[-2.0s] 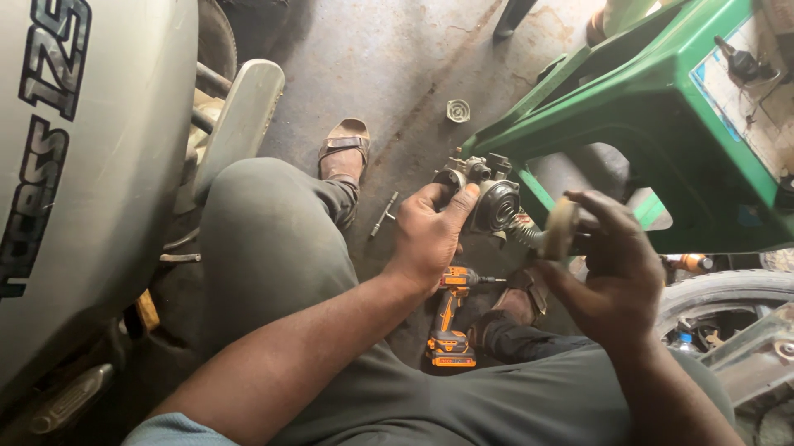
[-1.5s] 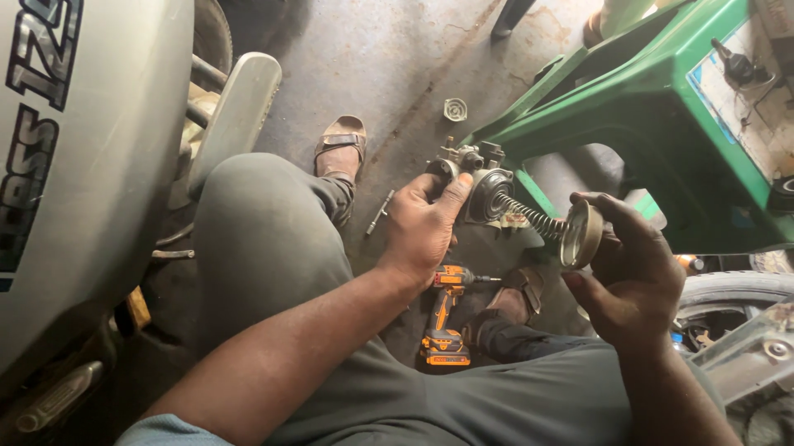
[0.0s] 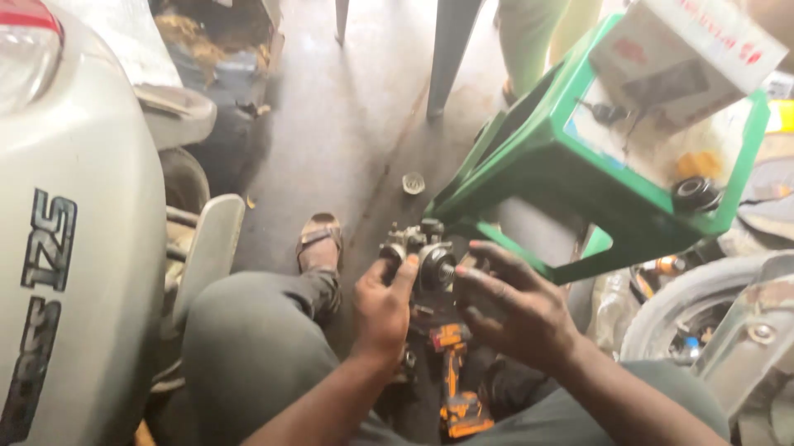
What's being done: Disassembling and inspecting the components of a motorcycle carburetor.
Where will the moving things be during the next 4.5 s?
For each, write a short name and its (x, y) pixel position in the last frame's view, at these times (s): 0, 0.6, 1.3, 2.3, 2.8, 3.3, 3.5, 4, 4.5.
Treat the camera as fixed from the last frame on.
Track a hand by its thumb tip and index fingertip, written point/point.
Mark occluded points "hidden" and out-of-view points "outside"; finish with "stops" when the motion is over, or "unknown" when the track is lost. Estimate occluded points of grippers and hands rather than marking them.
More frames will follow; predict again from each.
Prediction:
round metal carburetor cover: (469, 280) (460, 275) (451, 274) (443, 274) stops
right hand: (467, 306)/(462, 270) (458, 300)/(453, 262) (452, 300)/(445, 261) (447, 301)/(440, 262) (445, 301)/(437, 263) (440, 301)/(439, 259) (438, 302)/(438, 258) (438, 302)/(440, 256) (436, 307)/(445, 253)

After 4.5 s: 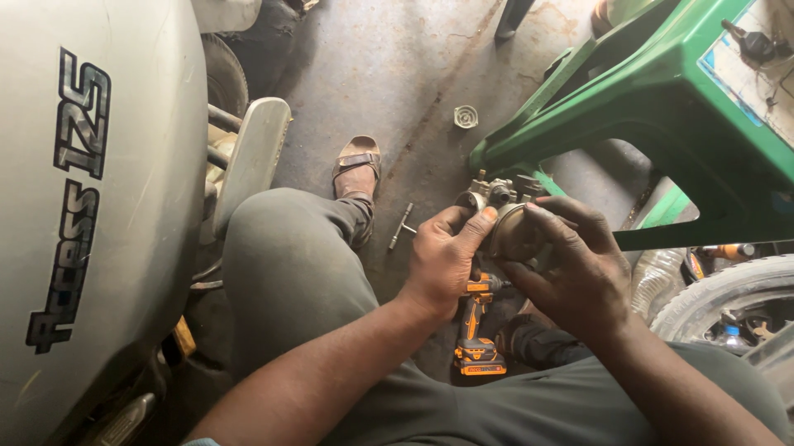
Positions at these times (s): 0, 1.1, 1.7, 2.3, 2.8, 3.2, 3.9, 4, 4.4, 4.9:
metal carburetor body: (495, 204) (515, 204) (518, 209) (511, 213) (500, 195) (492, 195) (503, 211) (501, 212) (506, 216) (507, 207)
round metal carburetor cover: (516, 233) (532, 235) (538, 241) (518, 240) (493, 218) (487, 216) (505, 238) (503, 238) (509, 241) (502, 232)
left hand: (488, 211)/(499, 216) (483, 214)/(496, 229) (487, 218)/(504, 232) (521, 249)/(516, 219) (496, 227)/(491, 207) (490, 225)/(483, 202) (511, 251)/(500, 221) (510, 250)/(499, 221) (517, 253)/(509, 225) (510, 240)/(509, 220)
right hand: (501, 264)/(530, 207) (509, 269)/(552, 202) (516, 281)/(551, 206) (507, 275)/(529, 213) (588, 222)/(627, 174) (745, 132)/(760, 118) (609, 207)/(604, 205) (567, 230)/(560, 229) (536, 234)/(532, 232) (538, 220)/(536, 221)

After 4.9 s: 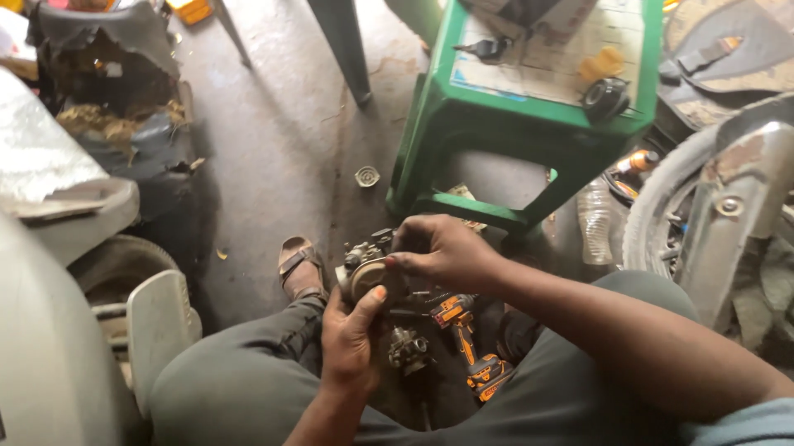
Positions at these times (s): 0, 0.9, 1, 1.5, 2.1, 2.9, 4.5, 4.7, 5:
metal carburetor body: (365, 263) (364, 264) (363, 264) (365, 263) (365, 261) (371, 261) (338, 258) (337, 260) (305, 260)
round metal carburetor cover: (372, 284) (366, 283) (363, 286) (363, 285) (363, 283) (368, 284) (340, 285) (340, 286) (306, 289)
black round diaphragm with slide: (605, 99) (605, 99) (605, 99) (593, 104) (568, 76) (518, 88) stops
black-headed keys: (485, 48) (485, 48) (485, 48) (485, 48) (485, 48) (485, 48) (509, 16) hidden hidden
yellow plastic part: (600, 64) (600, 64) (600, 64) (600, 64) (600, 64) (593, 66) (567, 72) (567, 72) hidden
left hand: (378, 289)/(378, 268) (368, 292)/(367, 276) (364, 294)/(365, 278) (361, 292)/(362, 276) (361, 290)/(363, 275) (365, 289)/(367, 272) (343, 294)/(342, 277) (341, 295)/(341, 277) (306, 296)/(305, 270)
right hand: (392, 259)/(399, 256) (525, 124)/(520, 120) (628, 78)/(626, 67) (612, 120)/(617, 90) (563, 91)/(574, 74) (579, 82)/(613, 50) outside unknown

